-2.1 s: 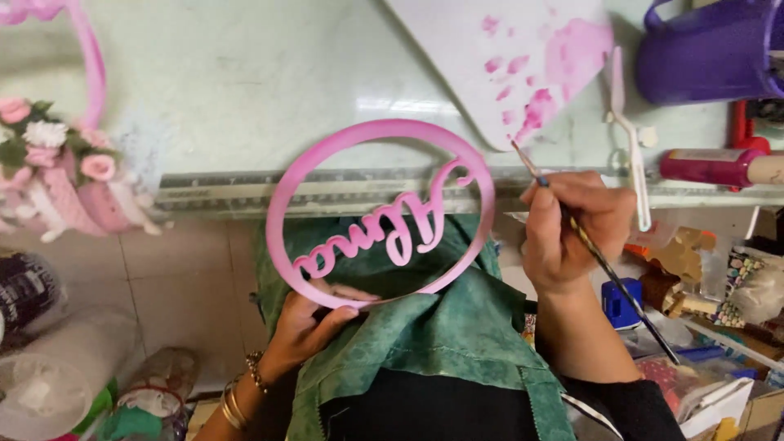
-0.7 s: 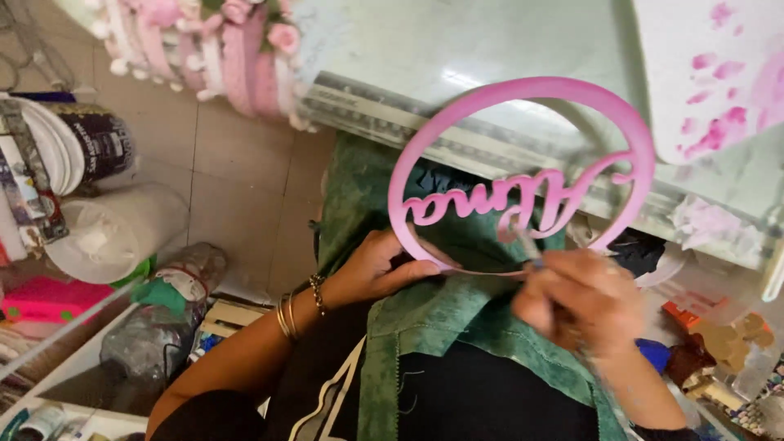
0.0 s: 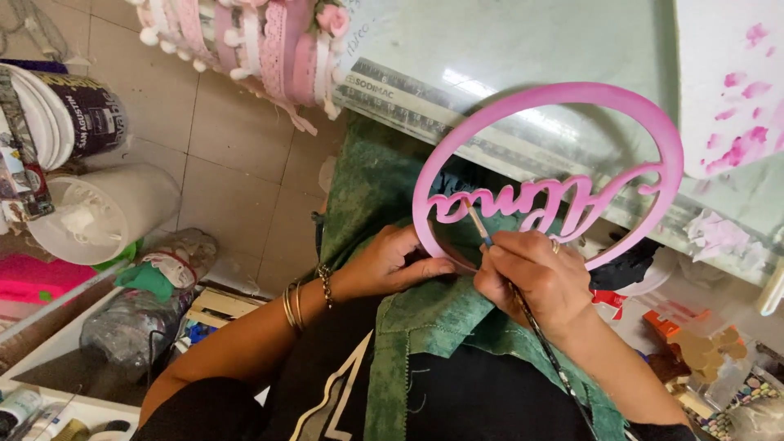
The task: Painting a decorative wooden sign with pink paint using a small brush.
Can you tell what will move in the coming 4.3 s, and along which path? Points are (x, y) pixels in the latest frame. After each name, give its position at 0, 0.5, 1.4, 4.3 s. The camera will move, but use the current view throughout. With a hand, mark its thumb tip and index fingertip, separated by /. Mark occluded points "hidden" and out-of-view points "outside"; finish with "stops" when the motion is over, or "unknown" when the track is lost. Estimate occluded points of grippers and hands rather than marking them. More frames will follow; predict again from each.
pink round "Alma" sign: (548, 186) (546, 186) (546, 185) (685, 313)
small black-handled paintbrush: (530, 318) (531, 320) (535, 325) outside
right hand: (480, 259)/(490, 253) (480, 254)/(490, 252) (489, 255)/(494, 256) outside

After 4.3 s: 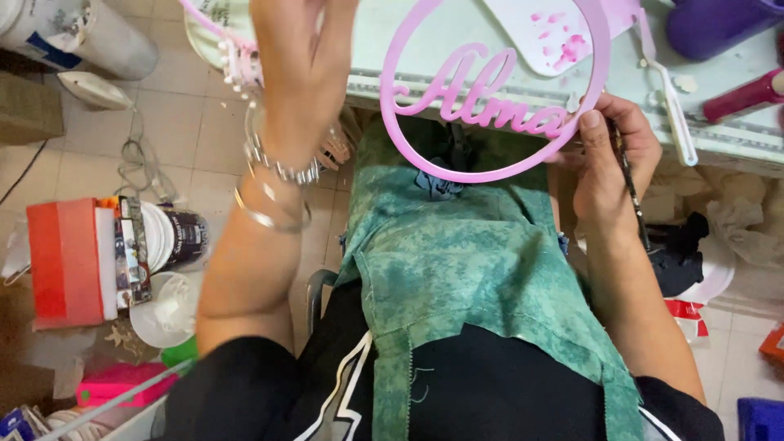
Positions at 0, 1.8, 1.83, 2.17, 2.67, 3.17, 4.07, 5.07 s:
pink round "Alma" sign: (494, 81) (464, 86) (463, 87) (466, 84) (467, 84) (465, 79) (454, 58) (467, 75)
small black-handled paintbrush: (625, 172) hidden hidden (677, 112) (684, 105) (663, 21) hidden (669, 54)
left hand: outside (430, 25)/(424, 42) (430, 26)/(424, 43) (432, 25)/(427, 44) (432, 27)/(427, 48) (429, 28)/(426, 50) (427, 15)/(417, 35) (433, 24)/(422, 51)
right hand: (589, 113)/(587, 98) outside outside (643, 97)/(638, 103) (637, 86)/(631, 94) (637, 10)/(635, 14) unknown

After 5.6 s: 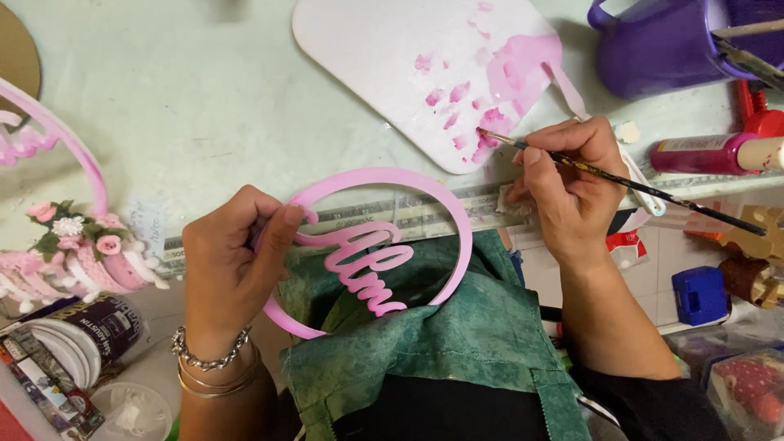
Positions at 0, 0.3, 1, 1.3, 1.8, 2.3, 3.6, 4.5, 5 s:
pink round "Alma" sign: (366, 255) (366, 255) (336, 274) (321, 284) (306, 287) stops
small black-handled paintbrush: (622, 183) (621, 182) (595, 201) (492, 319) (436, 337) (427, 335) (428, 343) stops
left hand: (291, 209)/(294, 231) (292, 209)/(293, 232) (274, 224)/(273, 246) (259, 231)/(260, 249) (249, 231)/(245, 252) stops
right hand: (533, 145)/(540, 148) (532, 147)/(540, 147) (584, 206)/(584, 198) (437, 291)/(444, 287) (380, 306)/(395, 302) (379, 303)/(386, 295) (380, 300)/(387, 297) (376, 305)/(381, 301) (374, 306)/(383, 302)

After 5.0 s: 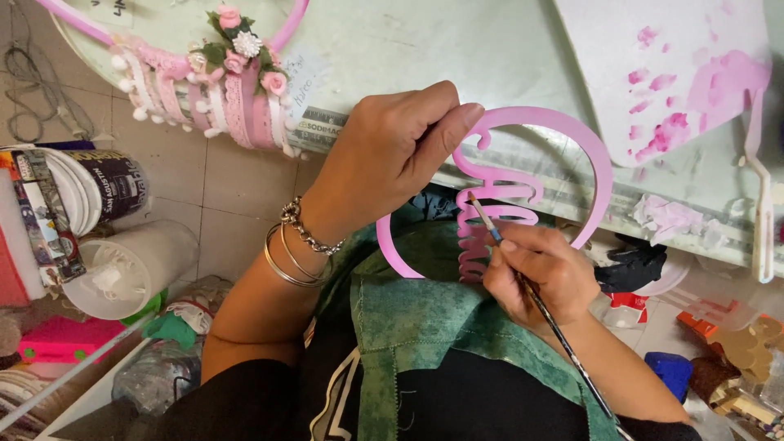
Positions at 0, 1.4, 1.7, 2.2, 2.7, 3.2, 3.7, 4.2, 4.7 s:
pink round "Alma" sign: (494, 200) (496, 202) (496, 202) (507, 197) (550, 174) (561, 137) (571, 82) (557, 109) (515, 115)
small black-handled paintbrush: (543, 307) (545, 309) (554, 315) (674, 313) (713, 314) (773, 317) (775, 179) (768, 226) outside
left hand: (471, 120)/(437, 144) (474, 120)/(436, 146) (472, 120)/(437, 146) (474, 114)/(438, 147) (449, 103)/(429, 152) (388, 120)/(408, 160) (339, 127)/(388, 122) (371, 129)/(397, 135) (373, 118)/(395, 132)
right hand: (497, 254)/(511, 252) (501, 257)/(515, 252) (522, 264)/(523, 264) (654, 272)/(657, 272) (701, 273)/(673, 274) (767, 273)/outside (708, 131)/outside (771, 200)/(774, 157) outside

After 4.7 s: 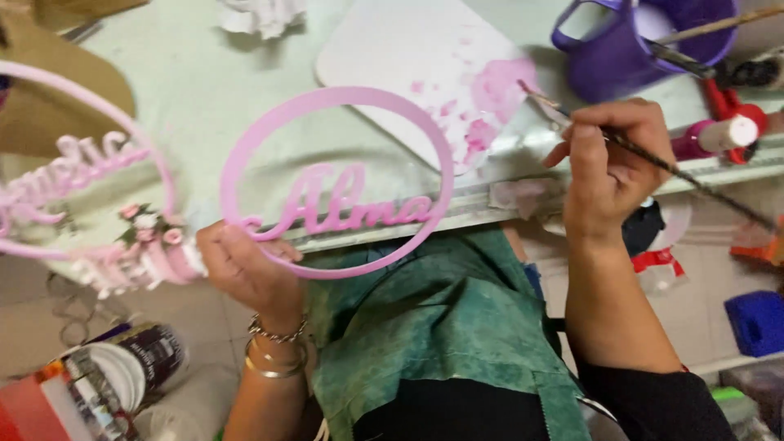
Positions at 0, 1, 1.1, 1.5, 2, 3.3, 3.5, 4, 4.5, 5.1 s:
pink round "Alma" sign: (337, 184) (340, 185) (340, 185) (353, 181) (344, 182) stops
small black-handled paintbrush: (647, 157) (594, 99) (595, 99) (560, 90) (467, 256) (458, 266) (458, 265) (453, 271) (447, 277) (447, 275)
right hand: (589, 121)/(580, 121) (537, 76)/(536, 79) (538, 77)/(537, 77) (535, 78)/(537, 80) (444, 240)/(444, 234) (394, 239)/(401, 231) (391, 240)/(398, 231) (385, 245)/(390, 235) (394, 248)/(396, 240) (390, 250)/(387, 242)

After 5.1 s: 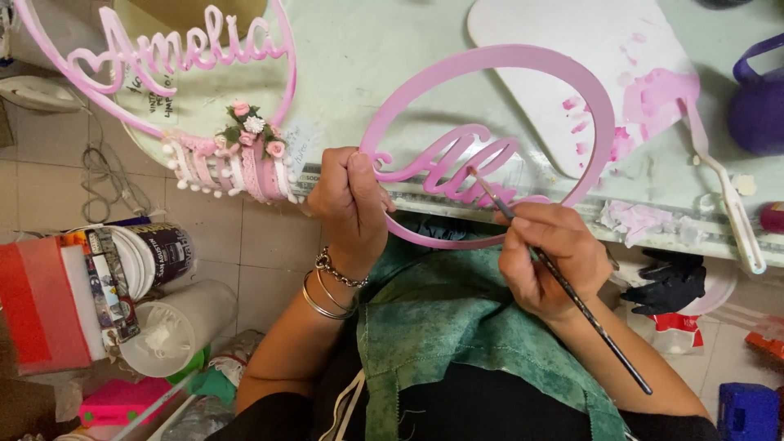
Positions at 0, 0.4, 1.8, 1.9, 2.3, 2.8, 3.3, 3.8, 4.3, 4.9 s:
pink round "Alma" sign: (486, 151) (486, 151) (482, 154) (469, 153) stops
small black-handled paintbrush: (560, 279) (573, 283) (716, 287) outside outside outside outside outside outside outside
right hand: (500, 235)/(502, 225) (507, 229)/(513, 222) (728, 256)/(687, 245) outside outside outside outside outside outside/(783, 128) outside

